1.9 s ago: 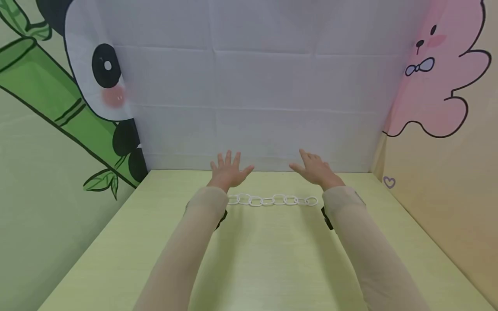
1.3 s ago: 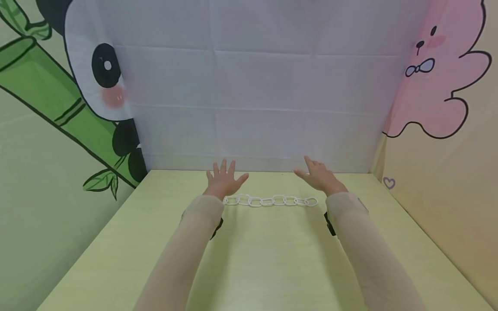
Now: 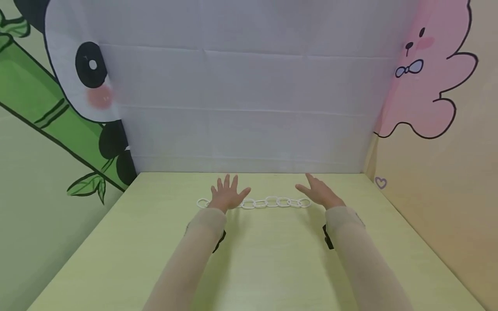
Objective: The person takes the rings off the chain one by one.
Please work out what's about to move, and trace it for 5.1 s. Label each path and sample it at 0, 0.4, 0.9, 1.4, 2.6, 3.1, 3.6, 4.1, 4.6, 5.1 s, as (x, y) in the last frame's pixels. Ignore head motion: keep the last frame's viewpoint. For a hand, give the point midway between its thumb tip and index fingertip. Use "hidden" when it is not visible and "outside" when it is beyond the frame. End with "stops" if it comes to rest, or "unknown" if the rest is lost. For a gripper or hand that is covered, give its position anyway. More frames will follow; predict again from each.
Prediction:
white plastic ring: (304, 203) (304, 203) (304, 203) hidden (305, 203) (304, 207) (302, 210) (301, 210) (297, 208) (294, 205)

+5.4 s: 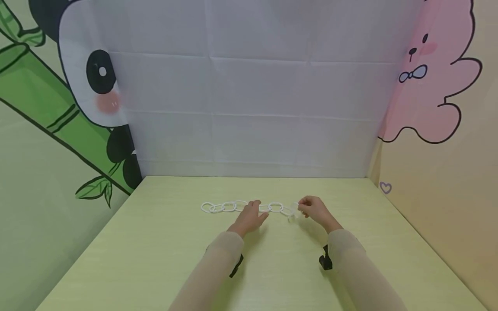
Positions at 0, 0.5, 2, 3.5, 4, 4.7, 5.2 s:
white plastic ring chain: (254, 206) (246, 207) (243, 207) stops
white plastic ring: (296, 207) (292, 207) (283, 202) (279, 205) (278, 207) (279, 211) (279, 211)
left hand: (257, 207) (261, 204) (269, 209) stops
right hand: (292, 205) (288, 203) (277, 197) (275, 200) (273, 202) stops

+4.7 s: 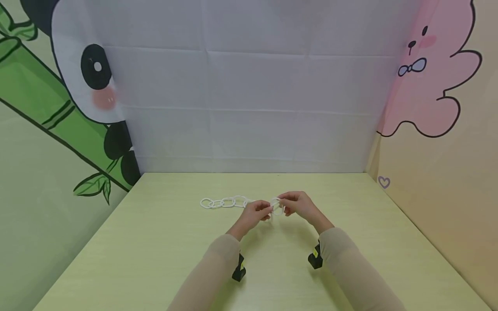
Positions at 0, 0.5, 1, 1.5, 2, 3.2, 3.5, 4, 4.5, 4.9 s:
white plastic ring: (278, 206) (278, 207) (278, 206) (278, 208) (278, 207) (279, 209) (279, 209) (279, 209) (285, 206) (293, 205)
right hand: (272, 200) (272, 200) (272, 200) (271, 201) (272, 202) (274, 204) (273, 204) (274, 204) (280, 201) (288, 199)

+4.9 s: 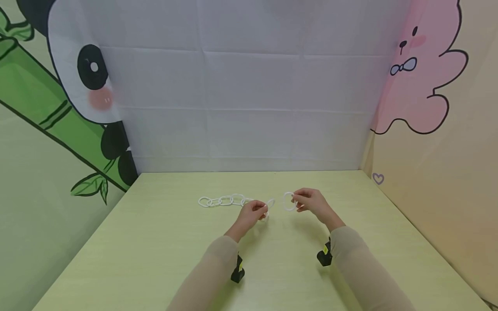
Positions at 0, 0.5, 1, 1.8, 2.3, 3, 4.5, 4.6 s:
white plastic ring: (289, 201) (297, 202) (307, 207) (314, 220) (314, 221) stops
right hand: (285, 196) (294, 197) (303, 202) (308, 215) (308, 217) (308, 218) (301, 201) (300, 200)

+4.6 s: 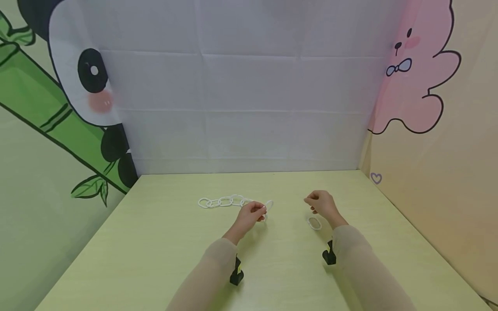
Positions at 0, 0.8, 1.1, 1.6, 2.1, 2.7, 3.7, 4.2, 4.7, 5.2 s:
right hand: (298, 200) (289, 191) (286, 190) (278, 190) (272, 193) (268, 197) (268, 200) (268, 200) (270, 198) (272, 197)

